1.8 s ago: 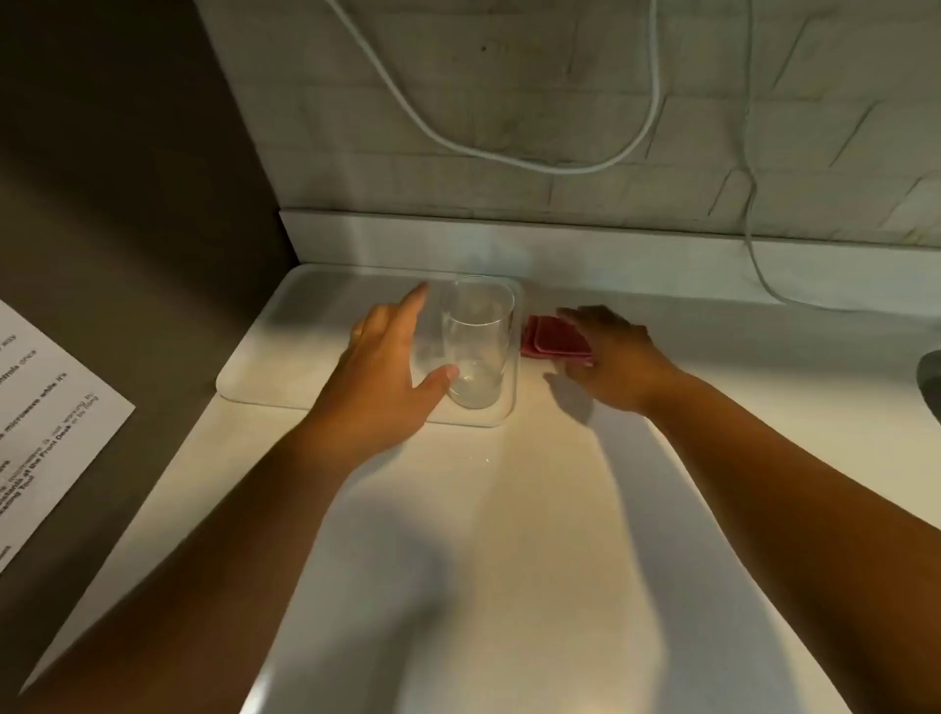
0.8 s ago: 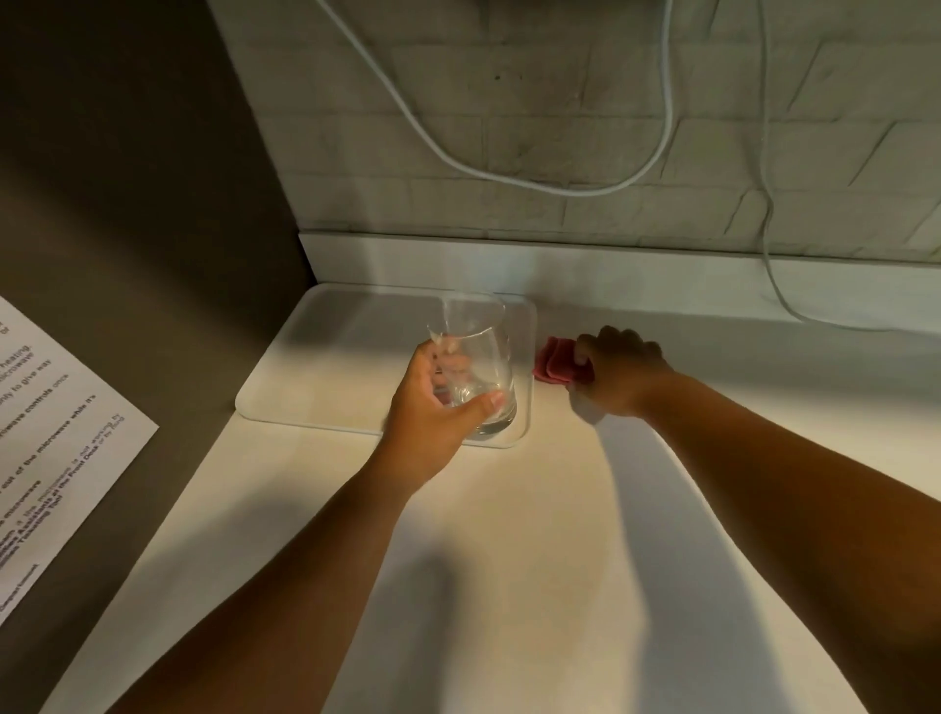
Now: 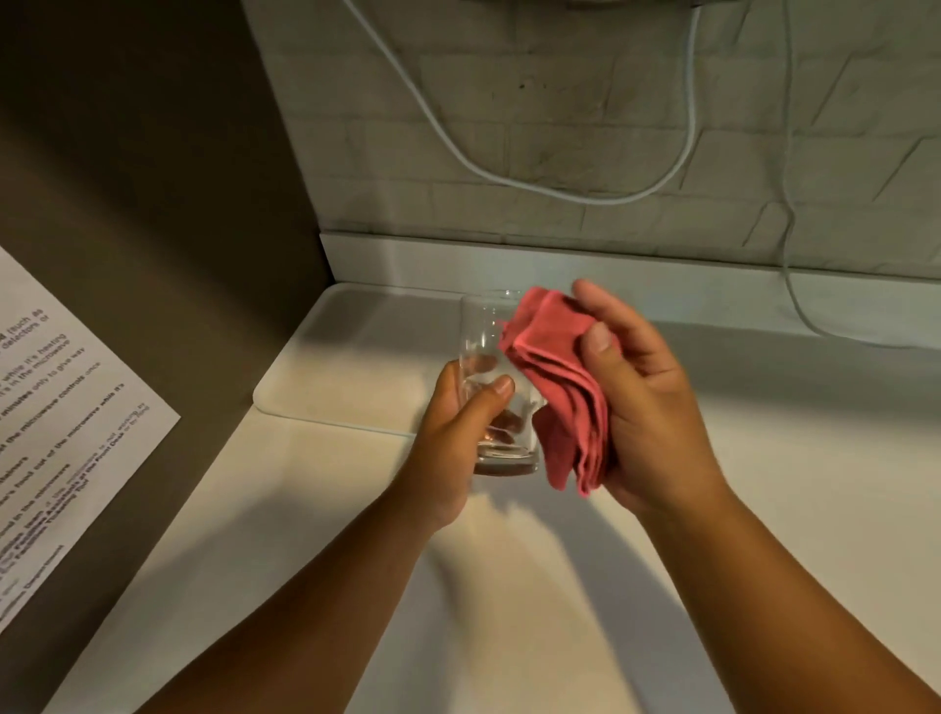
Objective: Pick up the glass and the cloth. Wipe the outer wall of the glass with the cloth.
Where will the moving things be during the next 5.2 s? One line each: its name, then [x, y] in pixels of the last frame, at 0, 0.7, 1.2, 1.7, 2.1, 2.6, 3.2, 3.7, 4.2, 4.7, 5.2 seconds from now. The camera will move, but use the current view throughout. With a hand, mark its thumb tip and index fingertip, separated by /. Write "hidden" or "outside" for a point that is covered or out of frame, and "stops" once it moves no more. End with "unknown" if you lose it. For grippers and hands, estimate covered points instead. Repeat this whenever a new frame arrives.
clear drinking glass: [500, 383] [480, 380] [486, 374] [487, 384] [457, 368] [456, 357] [458, 347] [463, 368] [452, 349] [464, 351] [477, 364]
pink-red cloth: [563, 380] [518, 367] [517, 317] [495, 325] [471, 364] [510, 384] [517, 383] [485, 368] [500, 384] [513, 377] [519, 345]
left hand: [506, 386]/[502, 365] [452, 354]/[487, 358] [461, 350]/[486, 360] [465, 355]/[490, 364] [438, 359]/[466, 352] [433, 338]/[459, 354] [430, 328]/[458, 341] [437, 353]/[469, 359] [421, 329]/[461, 345] [428, 333]/[484, 347] [440, 347]/[487, 360]
right hand: [590, 330]/[577, 289] [508, 384]/[516, 311] [504, 322]/[512, 258] [487, 346]/[487, 279] [454, 396]/[449, 325] [504, 363]/[506, 302] [512, 363]/[511, 303] [477, 397]/[464, 327] [500, 392]/[489, 331] [517, 354]/[516, 303] [523, 325]/[526, 277]

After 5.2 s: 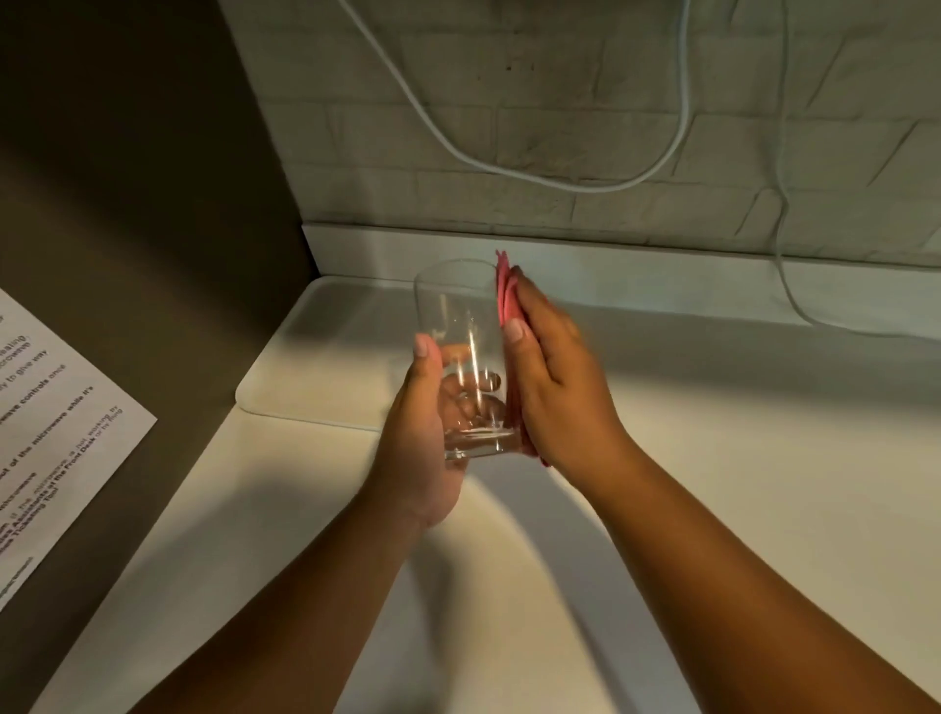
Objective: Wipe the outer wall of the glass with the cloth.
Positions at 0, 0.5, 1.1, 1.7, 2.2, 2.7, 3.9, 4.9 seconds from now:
clear drinking glass: [468, 359] [477, 371] [482, 366] [483, 378] [460, 364] [462, 371] [447, 347] [455, 355]
pink-red cloth: [512, 339] [487, 301] [476, 321] [552, 335] [580, 360] [462, 360] [454, 351] [495, 302]
left hand: [428, 341]/[478, 354] [444, 346]/[487, 353] [457, 344]/[489, 341] [450, 348]/[486, 365] [411, 331]/[484, 348] [449, 357]/[499, 369] [426, 320]/[468, 338] [440, 335]/[450, 322]
right hand: [515, 318]/[518, 267] [478, 327]/[472, 261] [461, 354]/[457, 285] [563, 274]/[561, 228] [595, 300]/[594, 250] [459, 391]/[448, 325] [444, 382]/[434, 313] [487, 317]/[486, 256]

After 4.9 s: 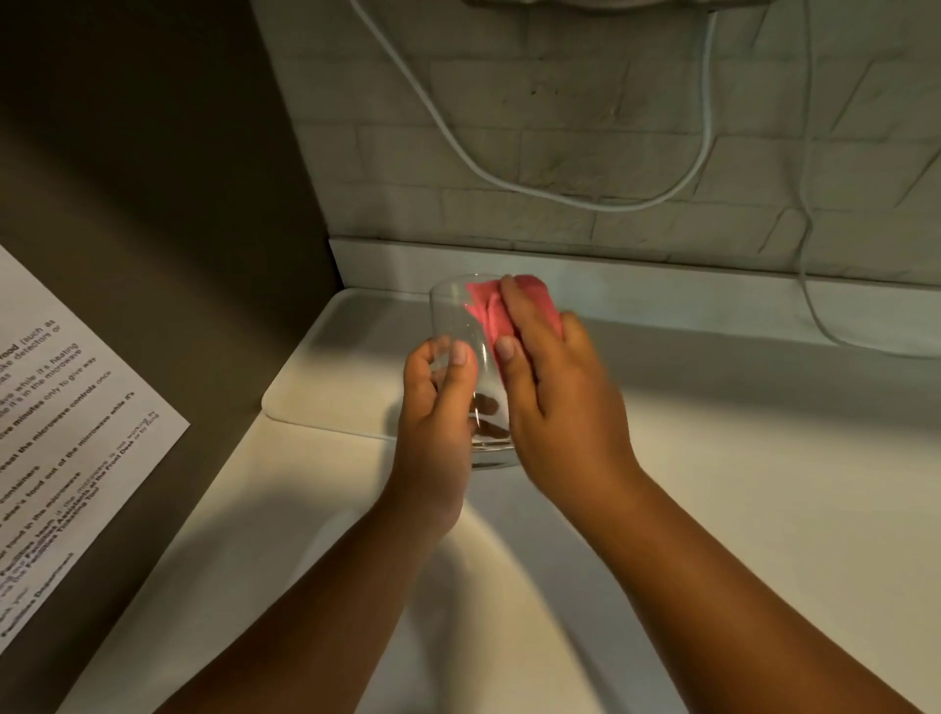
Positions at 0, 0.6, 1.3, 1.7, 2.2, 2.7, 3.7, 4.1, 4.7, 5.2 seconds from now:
clear drinking glass: [475, 371] [493, 380] [471, 379] [488, 383] [468, 368] [463, 372] [440, 367] [470, 384] [472, 380] [466, 384]
pink-red cloth: [515, 321] [514, 301] [602, 380] [515, 368] [510, 361] [487, 321] [458, 361] [491, 326] [482, 297] [465, 323]
left hand: [461, 352]/[470, 338] [455, 355]/[499, 348] [430, 356]/[492, 360] [453, 365]/[508, 360] [425, 348]/[481, 348] [431, 343]/[482, 341] [415, 333]/[473, 342] [442, 347]/[483, 350] [445, 347]/[486, 349] [452, 348]/[493, 350]
right hand: [507, 336]/[507, 277] [519, 307]/[515, 254] [628, 324]/[622, 266] [509, 401]/[506, 324] [513, 352]/[510, 299] [495, 334]/[487, 281] [463, 379]/[446, 329] [498, 319]/[493, 269] [488, 311]/[483, 255] [467, 346]/[455, 291]

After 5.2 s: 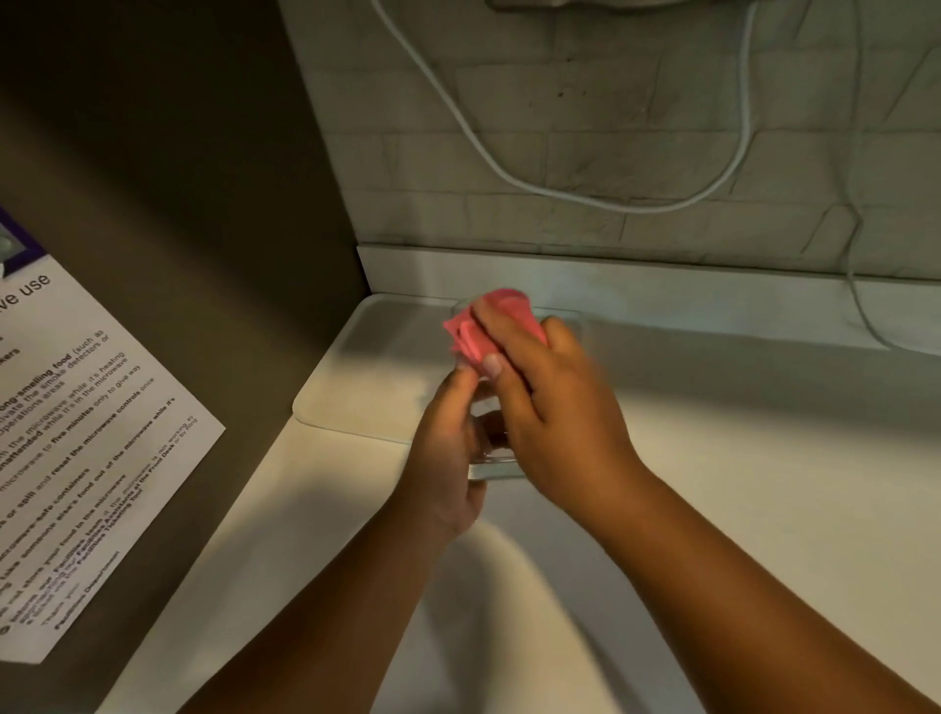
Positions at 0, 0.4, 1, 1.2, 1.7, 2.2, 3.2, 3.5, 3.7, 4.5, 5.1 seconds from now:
clear drinking glass: [493, 392] [497, 393] [470, 382] [484, 383] [505, 404] [493, 400] [475, 378] [489, 399] [489, 396] [461, 386] [480, 392]
pink-red cloth: [493, 331] [520, 336] [575, 375] [536, 377] [500, 342] [483, 365] [505, 353] [482, 354] [502, 331] [588, 379] [486, 318]
left hand: [479, 355]/[520, 357] [464, 362]/[516, 371] [435, 341]/[474, 345] [440, 341]/[501, 350] [490, 364]/[532, 372] [468, 378]/[501, 376] [443, 337]/[489, 350] [469, 367]/[505, 366] [452, 349]/[491, 353] [424, 346]/[481, 355] [444, 362]/[500, 357]
right hand: [494, 354]/[482, 298] [526, 317]/[526, 270] [583, 327]/[582, 279] [547, 377]/[541, 320] [493, 375]/[485, 311] [474, 403]/[464, 335] [506, 364]/[502, 311] [478, 393]/[465, 337] [513, 332]/[507, 286] [598, 330]/[595, 278] [484, 336]/[477, 286]

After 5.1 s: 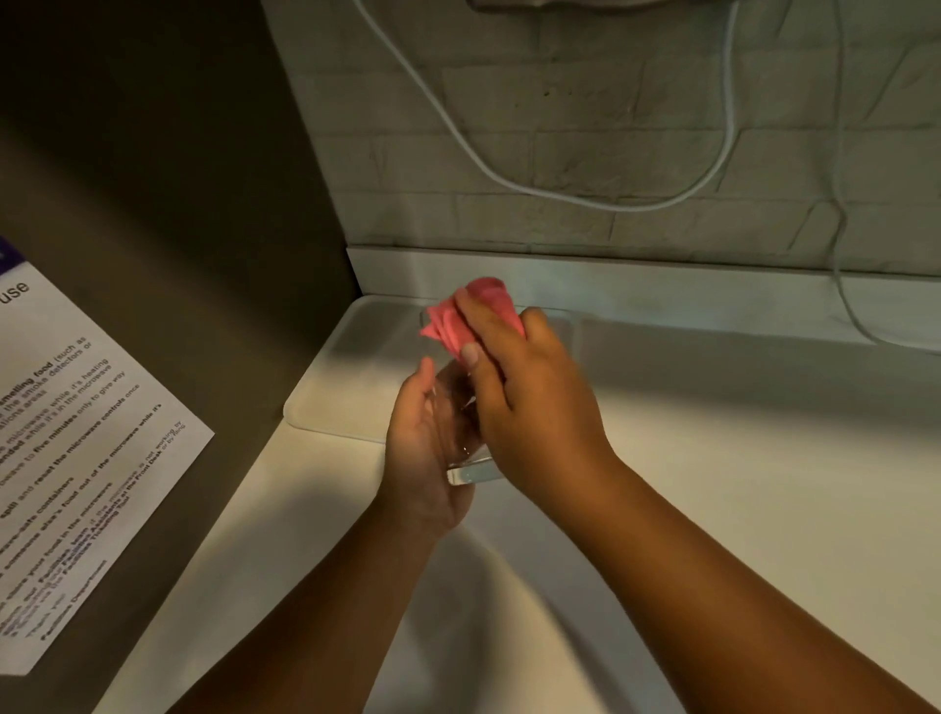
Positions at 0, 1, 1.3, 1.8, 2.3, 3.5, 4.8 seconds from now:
clear drinking glass: [469, 393] [464, 381] [474, 390] [463, 384] [457, 381] [435, 383] [467, 401]
pink-red cloth: [472, 319] [460, 357] [470, 325] [454, 359] [498, 391] [559, 377] [458, 332]
left hand: [433, 364]/[489, 357] [434, 354]/[475, 363] [449, 355]/[491, 359] [435, 359]/[484, 367] [422, 344]/[464, 356] [400, 347]/[440, 354] [445, 349]/[490, 366]
right hand: [470, 338]/[463, 287] [457, 381]/[445, 327] [468, 343]/[457, 295] [453, 388]/[440, 337] [500, 354]/[493, 315] [574, 321]/[559, 291] [455, 352]/[451, 296]

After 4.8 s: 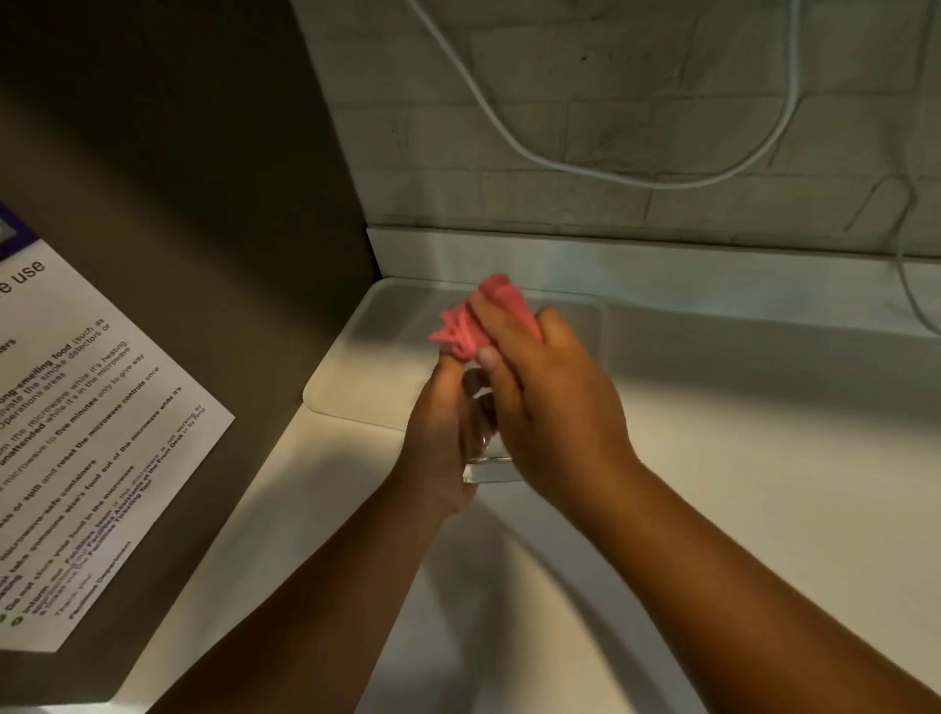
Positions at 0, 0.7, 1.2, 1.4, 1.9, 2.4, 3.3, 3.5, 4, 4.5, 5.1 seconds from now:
clear drinking glass: [493, 392] [491, 386] [492, 392] [496, 390] [491, 383] [483, 375] [488, 377] [500, 394] [489, 379] [508, 394] [509, 379]
pink-red cloth: [487, 319] [508, 303] [478, 330] [503, 306] [482, 332] [560, 369] [488, 369] [492, 314] [497, 349] [545, 324] [618, 385]
left hand: [471, 336]/[517, 355] [444, 333]/[495, 338] [463, 350]/[511, 364] [454, 339]/[498, 345] [467, 340]/[510, 352] [436, 321]/[485, 337] [453, 331]/[512, 340] [471, 342]/[521, 354] [456, 333]/[517, 341] [478, 331]/[537, 341] [498, 321]/[543, 330]
right hand: [484, 341]/[479, 280] [517, 304]/[514, 257] [478, 351]/[467, 292] [512, 315]/[511, 262] [487, 357]/[475, 298] [573, 313]/[561, 281] [489, 402]/[474, 342] [490, 338]/[481, 284] [502, 367]/[495, 308] [556, 310]/[558, 262] [638, 333]/[626, 308]

